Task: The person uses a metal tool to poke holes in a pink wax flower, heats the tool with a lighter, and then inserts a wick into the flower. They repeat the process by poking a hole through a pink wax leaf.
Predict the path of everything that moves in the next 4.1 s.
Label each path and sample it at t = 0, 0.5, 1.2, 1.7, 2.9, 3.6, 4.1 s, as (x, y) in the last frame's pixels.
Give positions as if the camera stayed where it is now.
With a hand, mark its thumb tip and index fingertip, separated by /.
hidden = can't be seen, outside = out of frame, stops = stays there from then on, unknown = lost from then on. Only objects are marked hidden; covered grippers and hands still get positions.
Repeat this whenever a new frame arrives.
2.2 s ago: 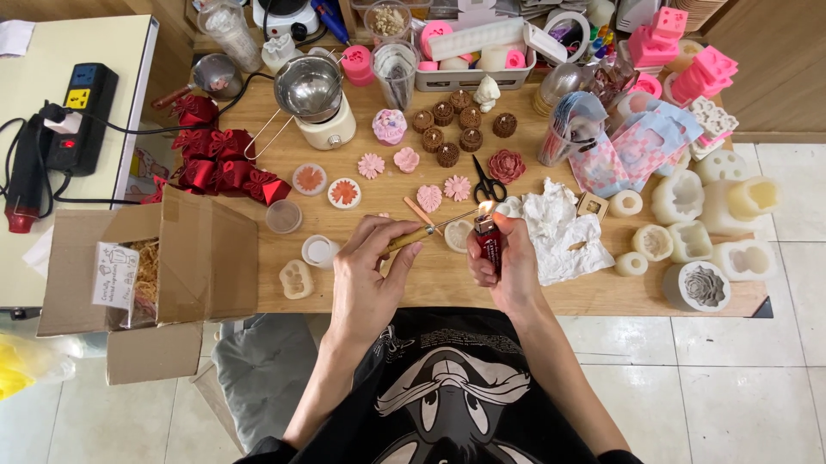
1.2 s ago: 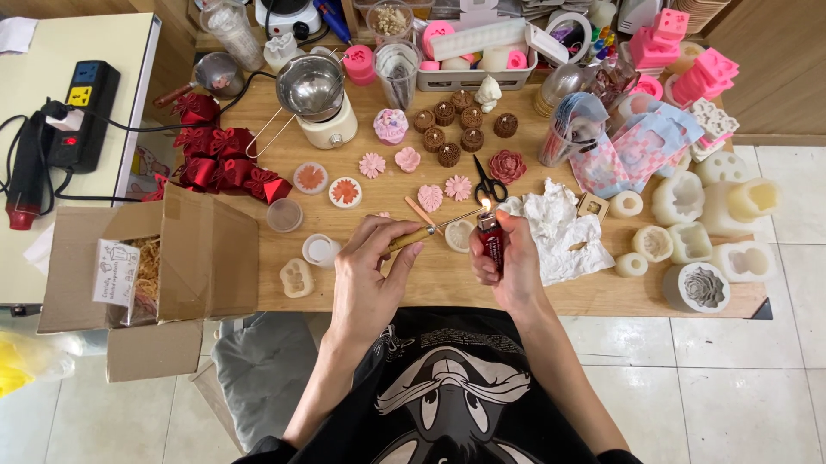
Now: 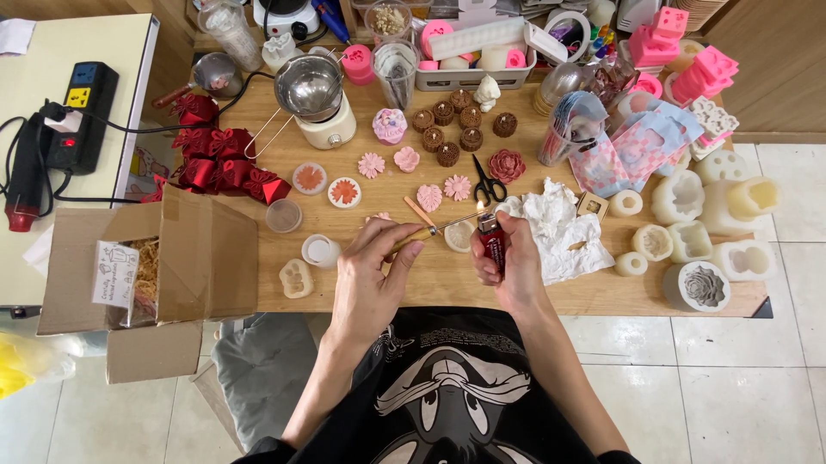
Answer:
wooden-handled metal awl: (423, 233) (423, 234) (422, 235) (411, 238) (406, 232) (391, 232) (399, 235)
red lighter: (492, 244) (489, 247) (488, 247) (549, 243) (479, 244) (464, 244) (468, 244)
left hand: (420, 244)/(417, 224) (420, 244)/(417, 224) (420, 245)/(417, 225) (407, 246)/(406, 233) (404, 242)/(400, 219) (389, 242)/(385, 222) (395, 244)/(394, 223)
right hand: (507, 212)/(485, 255) (503, 215)/(481, 258) (504, 216)/(482, 258) (532, 244)/(530, 240) (491, 210)/(473, 252) (478, 214)/(459, 251) (483, 213)/(460, 250)

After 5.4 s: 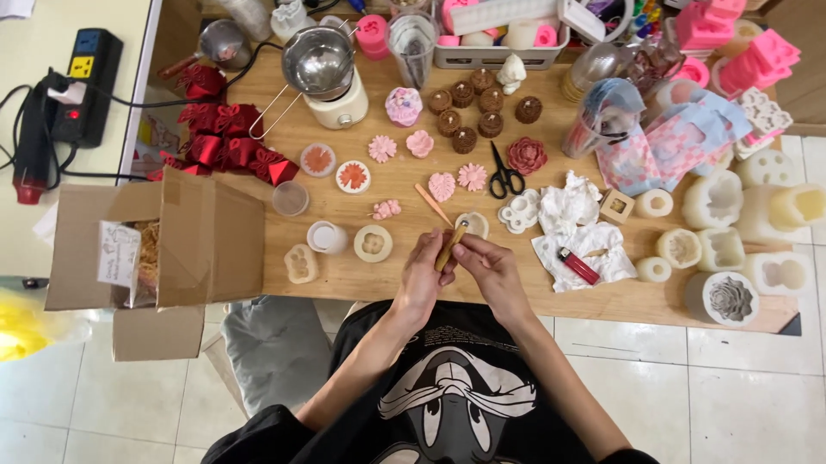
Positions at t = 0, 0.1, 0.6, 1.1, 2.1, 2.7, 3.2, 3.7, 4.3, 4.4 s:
wooden-handled metal awl: (456, 238) (455, 238) (548, 225) (547, 223) (567, 198) (582, 223) (529, 219) (520, 220) (574, 204) (611, 198)
pink wax leaf: (441, 186) (441, 186) (442, 184) (440, 186) (470, 211) (465, 203) (464, 208) stops
left hand: (434, 232)/(452, 238) (437, 230)/(454, 238) (448, 202)/(431, 167) (446, 202)/(434, 163) (480, 238)/(457, 170) (474, 221)/(456, 167) (475, 234)/(453, 170) (474, 236)/(456, 173) (472, 232)/(444, 171) (472, 230)/(436, 167)
right hand: (455, 250)/(442, 246) (455, 252)/(444, 246) (545, 233)/(533, 230) (545, 233)/(532, 231) (574, 191)/(575, 186) (613, 227)/(608, 216) (536, 217)/(537, 211) (520, 216)/(524, 209) (596, 203)/(595, 196) (638, 196)/(626, 197)

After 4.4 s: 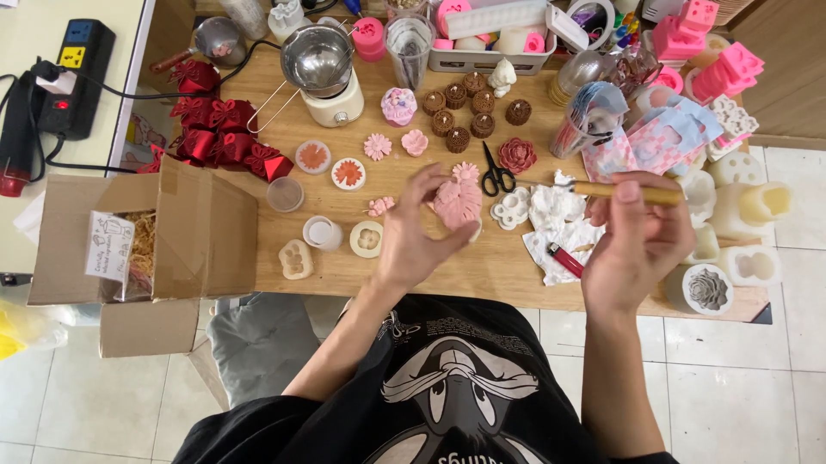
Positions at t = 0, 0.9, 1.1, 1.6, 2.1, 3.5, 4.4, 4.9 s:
wooden-handled metal awl: (600, 189) (517, 215) (505, 212) (500, 215) (632, 213) (539, 196) (568, 230) (576, 245)
pink wax leaf: (457, 202) (447, 186) (452, 188) (449, 186) (450, 197) (489, 215) (439, 218) (443, 201)
crumpled white tissue: (551, 209) (551, 209) (551, 209) (551, 209) (551, 209) (514, 202) (553, 231) (559, 230)
left hand: (471, 224)/(436, 164) (418, 179)/(453, 170) (424, 183)/(454, 170) (420, 181)/(451, 171) (444, 210)/(426, 179) (491, 231)/(497, 183) (456, 238)/(416, 189) (457, 223)/(430, 174)
right hand: (625, 187)/(613, 189) (521, 216)/(524, 207) (507, 217)/(509, 206) (506, 219)/(507, 209) (643, 223)/(638, 218) (503, 214)/(519, 212) (565, 238)/(570, 236) (568, 247)/(574, 241)

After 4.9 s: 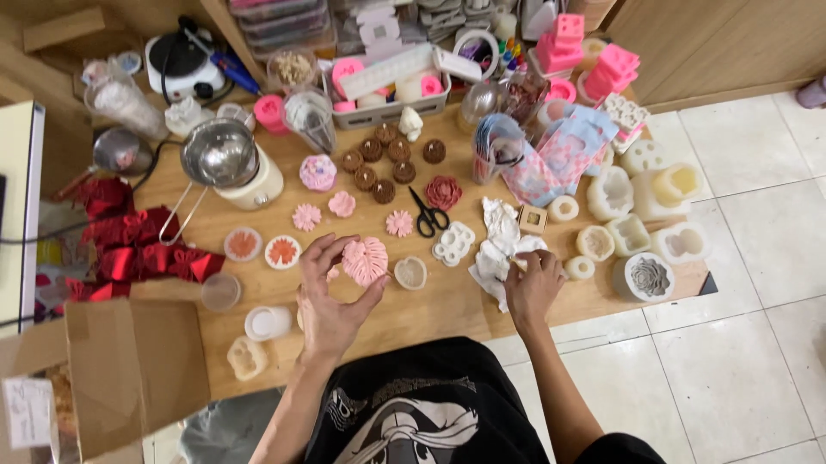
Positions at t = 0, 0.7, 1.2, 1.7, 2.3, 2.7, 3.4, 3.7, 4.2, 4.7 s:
wooden-handled metal awl: (519, 262) (517, 279) stops
pink wax leaf: (365, 260) (386, 171) (394, 161) (405, 156) (403, 153) (399, 156) (378, 145) (333, 169) (313, 217) (340, 201)
small red piece: hidden hidden hidden hidden hidden hidden hidden (470, 149) (425, 289) (411, 257)
left hand: (384, 278)/(346, 237) (402, 191)/(358, 148) (407, 176)/(367, 136) (417, 170)/(380, 134) (417, 167)/(377, 132) (412, 171)/(374, 136) (393, 163)/(351, 126) (351, 187)/(301, 149) (331, 238)/(275, 196) (357, 224)/(305, 180)
right hand: (514, 264)/(518, 257) (548, 121)/(548, 113) (504, 100)/(501, 101) (502, 113)/(503, 115) (498, 114)/(493, 117) (499, 116)/(489, 123) (487, 109)/(488, 107) (481, 168)/(482, 165) (425, 296)/(429, 292) (444, 248)/(441, 243)

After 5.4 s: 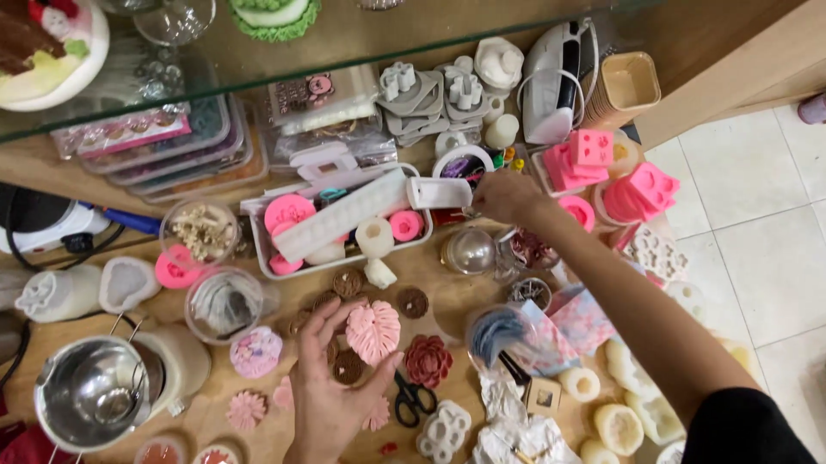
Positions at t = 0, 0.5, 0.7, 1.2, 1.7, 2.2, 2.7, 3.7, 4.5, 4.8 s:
right hand: (476, 206)/(476, 205) (499, 206)/(482, 203) (507, 206)/(496, 199) (500, 198)/(495, 198) (498, 199)/(495, 199) (498, 194)/(493, 195) (500, 209)/(487, 210) (502, 213)/(491, 212) (503, 215)/(492, 214) (500, 218)/(496, 217)

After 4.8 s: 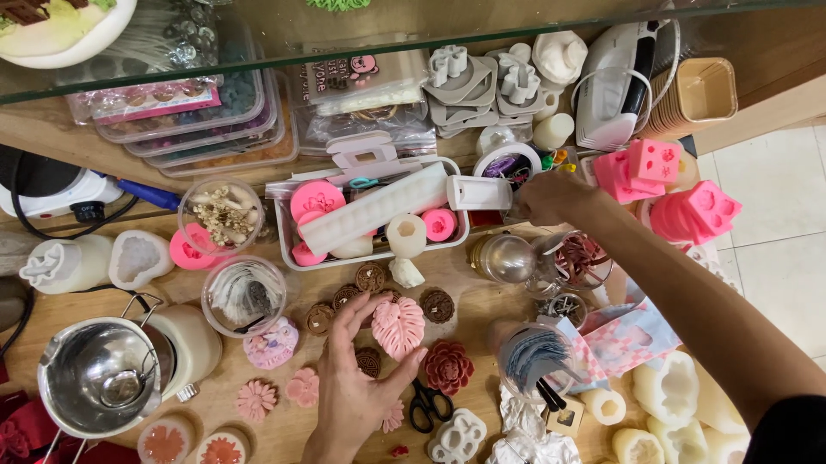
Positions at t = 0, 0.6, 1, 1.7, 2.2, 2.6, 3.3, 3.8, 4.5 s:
pink wax leaf: (398, 326) (399, 328) (400, 331) (338, 349) (339, 356) (327, 444) outside (409, 385) (426, 335)
thin candle wick: hidden hidden hidden hidden hidden hidden (533, 432) (606, 155) hidden
left hand: (420, 351)/(361, 296) (421, 352)/(363, 296) (422, 358)/(366, 299) (362, 390)/(299, 322) (346, 386)/(299, 348) outside/(274, 420) outside/(354, 448) (436, 417)/(368, 356) (449, 359)/(392, 304)
right hand: (533, 217)/(527, 215) (527, 216)/(511, 217) (529, 224)/(531, 225) (428, 229)/(432, 224) unknown

